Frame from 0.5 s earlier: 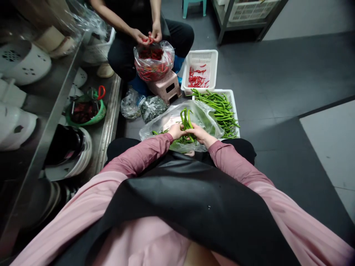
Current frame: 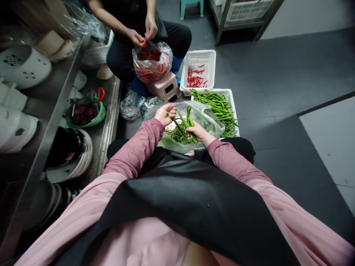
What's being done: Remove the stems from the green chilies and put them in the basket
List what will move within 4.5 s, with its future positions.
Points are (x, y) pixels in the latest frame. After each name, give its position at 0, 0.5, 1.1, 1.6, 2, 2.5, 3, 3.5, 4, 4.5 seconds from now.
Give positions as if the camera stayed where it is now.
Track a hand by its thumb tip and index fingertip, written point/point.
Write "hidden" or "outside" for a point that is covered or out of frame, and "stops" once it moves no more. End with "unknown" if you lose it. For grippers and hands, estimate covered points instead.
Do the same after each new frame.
bunch of green chilies: (187, 126) (185, 123) (181, 126) (176, 127) (173, 125) (174, 125) (174, 125) (174, 123) stops
right hand: (185, 130)/(185, 123) (182, 131)/(182, 122) (180, 136)/(178, 130) (186, 127)/(185, 131) (182, 131)/(183, 134) (180, 132)/(184, 135) (183, 131)/(184, 133) (183, 132)/(182, 131) (183, 129)/(185, 130) (180, 132)/(181, 134)

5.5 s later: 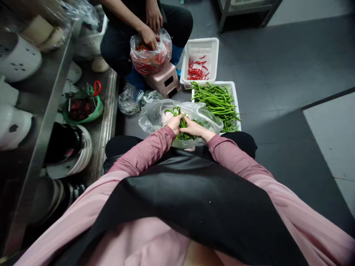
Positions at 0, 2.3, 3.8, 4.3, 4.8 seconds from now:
clear plastic bag of green chilies: (180, 125) (184, 130) (177, 131) (178, 132) (182, 124)
left hand: (183, 113)/(183, 114) (186, 130)/(181, 132) (166, 144)/(167, 145) (159, 146)/(155, 150) (154, 159)/(154, 161)
right hand: (179, 130)/(178, 118) (188, 129)/(187, 126) (182, 143)/(185, 142) (180, 138)/(178, 139) (155, 135)/(152, 137)

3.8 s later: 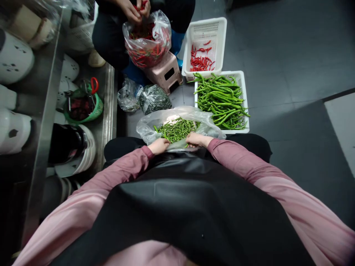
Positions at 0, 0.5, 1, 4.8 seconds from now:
clear plastic bag of green chilies: (179, 129) (180, 130) (183, 122) (185, 129)
left hand: (167, 143)/(169, 145) (159, 147)/(155, 150) (153, 162)/(154, 163) (166, 142)/(165, 136)
right hand: (184, 142)/(186, 142) (181, 138)/(180, 138) (155, 134)/(153, 136) (182, 138)/(186, 138)

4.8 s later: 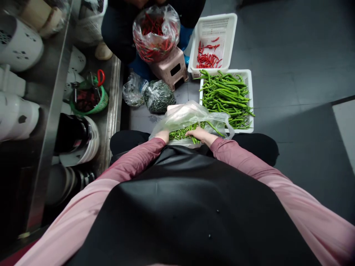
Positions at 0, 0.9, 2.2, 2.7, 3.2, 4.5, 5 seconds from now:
clear plastic bag of green chilies: (190, 126) (193, 128) (189, 123) (195, 127) (196, 133) hidden (204, 128)
bunch of long green chilies: (199, 131) hidden (190, 127) (196, 133) (204, 133) (212, 117) (211, 122)
left hand: (169, 138)/(169, 133) (181, 147)/(179, 149) (153, 166)/(158, 172) (183, 139)/(183, 138) (181, 135)/(178, 134) unknown

